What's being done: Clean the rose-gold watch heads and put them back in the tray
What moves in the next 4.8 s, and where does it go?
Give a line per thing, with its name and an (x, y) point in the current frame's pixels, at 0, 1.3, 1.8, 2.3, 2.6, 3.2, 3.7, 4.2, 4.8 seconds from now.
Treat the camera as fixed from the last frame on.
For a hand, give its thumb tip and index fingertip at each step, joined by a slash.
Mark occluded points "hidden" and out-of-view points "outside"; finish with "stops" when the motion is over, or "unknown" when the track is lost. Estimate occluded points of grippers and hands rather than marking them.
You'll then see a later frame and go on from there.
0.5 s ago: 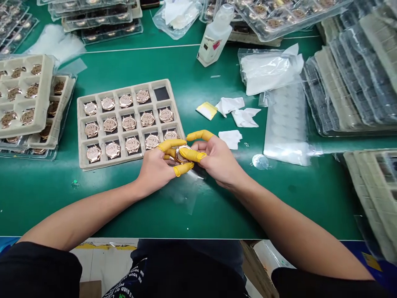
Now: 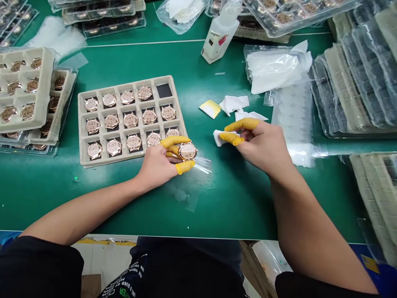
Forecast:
small white wiping cloth: (220, 137) (192, 149) (216, 134) stops
clear sheet of round protective films: (189, 184) (191, 185) (193, 181) (200, 183) (199, 182) (199, 187) (200, 186) (197, 191) (197, 192)
right hand: (222, 138)/(224, 137) (192, 146)/(192, 144) (204, 154)/(202, 143) (220, 148)/(208, 149) (217, 150)/(211, 153) (209, 154)/(209, 147) (220, 155)/(212, 159) (192, 153)/(196, 154) (191, 152)/(195, 154)

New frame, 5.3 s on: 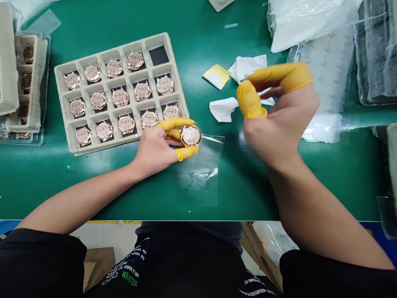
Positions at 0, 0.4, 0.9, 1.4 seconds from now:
yellow and white square pad: (216, 76) (216, 70) (204, 132) (236, 97)
right hand: (236, 88)/(236, 85) (219, 80)/(223, 71) (204, 145)/(198, 135) (229, 105)/(232, 94)

